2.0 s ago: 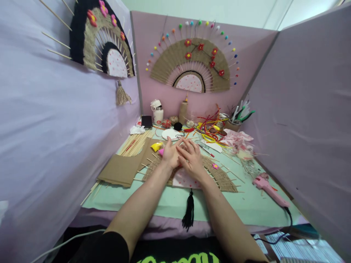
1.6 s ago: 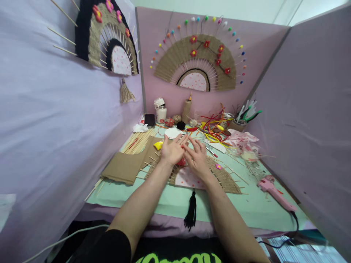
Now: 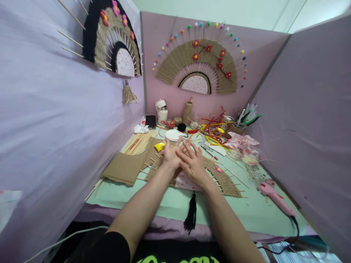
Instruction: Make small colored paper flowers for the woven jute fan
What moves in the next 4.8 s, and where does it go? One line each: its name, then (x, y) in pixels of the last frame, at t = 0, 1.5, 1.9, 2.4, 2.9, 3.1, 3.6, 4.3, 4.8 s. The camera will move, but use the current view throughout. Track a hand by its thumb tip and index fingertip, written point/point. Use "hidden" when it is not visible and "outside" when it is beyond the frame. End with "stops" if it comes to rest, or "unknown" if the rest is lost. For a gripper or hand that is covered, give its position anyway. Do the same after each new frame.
left hand: (167, 137)/(183, 136) (169, 136)/(185, 135) (170, 136)/(187, 136) (168, 136)/(184, 135) (170, 136)/(186, 136) (171, 136)/(187, 136) (171, 139)/(186, 137) (172, 136)/(188, 136) (175, 140)/(189, 139)

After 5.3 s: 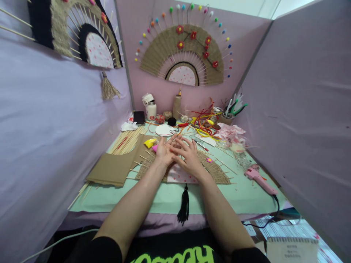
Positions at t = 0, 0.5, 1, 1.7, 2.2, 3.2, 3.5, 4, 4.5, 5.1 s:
red clay packet: hidden hidden (175, 159) (175, 159) (175, 159) (175, 159) (175, 159) (175, 159) (173, 156) (179, 149)
left hand: (163, 135)/(178, 133) (162, 133)/(178, 131) (160, 131)/(174, 132) (161, 131)/(174, 132) (161, 131)/(173, 132) (162, 131)/(174, 131) (162, 131)/(175, 131) (163, 131)/(175, 132) (178, 162)/(178, 149) (180, 152)/(183, 146)
right hand: (172, 156)/(169, 147) (173, 153)/(171, 146) (193, 143)/(191, 143) (201, 151)/(198, 151) (200, 151)/(197, 152) (206, 154)/(199, 151) (205, 154)/(198, 153) (203, 153)/(197, 153) (194, 150)/(188, 145) (189, 150)/(185, 149)

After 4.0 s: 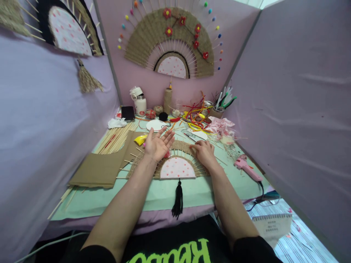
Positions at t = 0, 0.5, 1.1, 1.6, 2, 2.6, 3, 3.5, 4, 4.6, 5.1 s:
red clay packet: (167, 155) (165, 152) (171, 145) (173, 145) (175, 147) (173, 148) (173, 148) (174, 149) (174, 150) (173, 149) hidden
left hand: (154, 127)/(166, 127) (170, 158)/(170, 145) (172, 148)/(175, 142) (175, 147)/(178, 141) (174, 148)/(180, 142) (175, 149)/(177, 145) (173, 148)/(175, 147) (175, 151)/(177, 148) (177, 155)/(177, 149) (176, 149)/(176, 150) (179, 151)/(177, 143)
right hand: (195, 148)/(190, 147) (186, 144)/(180, 140) (181, 145)/(177, 144) (179, 147)/(177, 143) (180, 148)/(178, 146) (178, 149)/(177, 148) (178, 150)/(178, 152) (180, 148)/(180, 148) (180, 151)/(181, 153) (183, 147)/(183, 149) (182, 147)/(180, 144)

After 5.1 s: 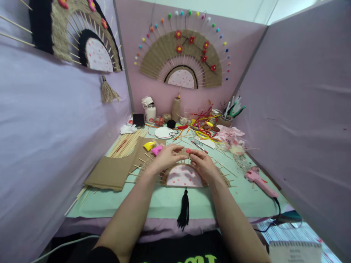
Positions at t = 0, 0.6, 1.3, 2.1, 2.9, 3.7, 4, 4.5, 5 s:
left hand: (186, 159)/(184, 150) (185, 151)/(188, 148) (189, 157)/(187, 158) (172, 152)/(171, 154) (173, 167)/(169, 164) (163, 138)/(174, 136) (156, 135)/(171, 132) stops
right hand: (189, 155)/(187, 151) (190, 153)/(187, 150) (187, 157)/(184, 156) (178, 154)/(178, 155) (183, 155)/(176, 156) (175, 153)/(171, 144) (170, 156)/(166, 148) stops

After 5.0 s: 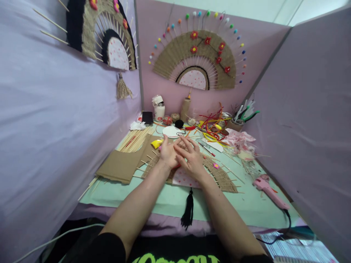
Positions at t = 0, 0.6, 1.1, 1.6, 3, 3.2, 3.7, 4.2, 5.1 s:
small red clay piece: hidden hidden hidden hidden hidden hidden hidden (178, 150) (208, 158)
right hand: (177, 155)/(173, 147) (176, 156)/(174, 149) (174, 159)/(172, 148) (174, 160)/(172, 149) (175, 159)/(172, 150) (175, 158)/(173, 147) (176, 158)/(174, 149) (179, 154)/(175, 151) (209, 157)/(207, 157)

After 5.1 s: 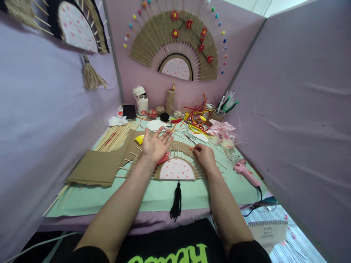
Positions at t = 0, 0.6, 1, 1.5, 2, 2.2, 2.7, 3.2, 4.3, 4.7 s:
red clay packet: (163, 159) (163, 159) (163, 159) (163, 159) (163, 159) (163, 159) (163, 159) (163, 159) (176, 149) (176, 150)
left hand: (146, 126)/(162, 126) (146, 126)/(162, 126) (147, 126)/(162, 127) (148, 126)/(162, 126) (147, 126)/(161, 126) (147, 126)/(161, 126) (149, 125)/(162, 126) (172, 148)/(166, 146) (177, 152)/(180, 147) (178, 153)/(180, 149)
right hand: (195, 149)/(193, 150) (195, 151)/(192, 151) (194, 150)/(192, 150) (194, 150)/(192, 150) (197, 152)/(192, 150) (197, 152)/(191, 150) (197, 151)/(192, 149) (197, 151)/(192, 150) (181, 151)/(178, 148) (181, 152)/(180, 152)

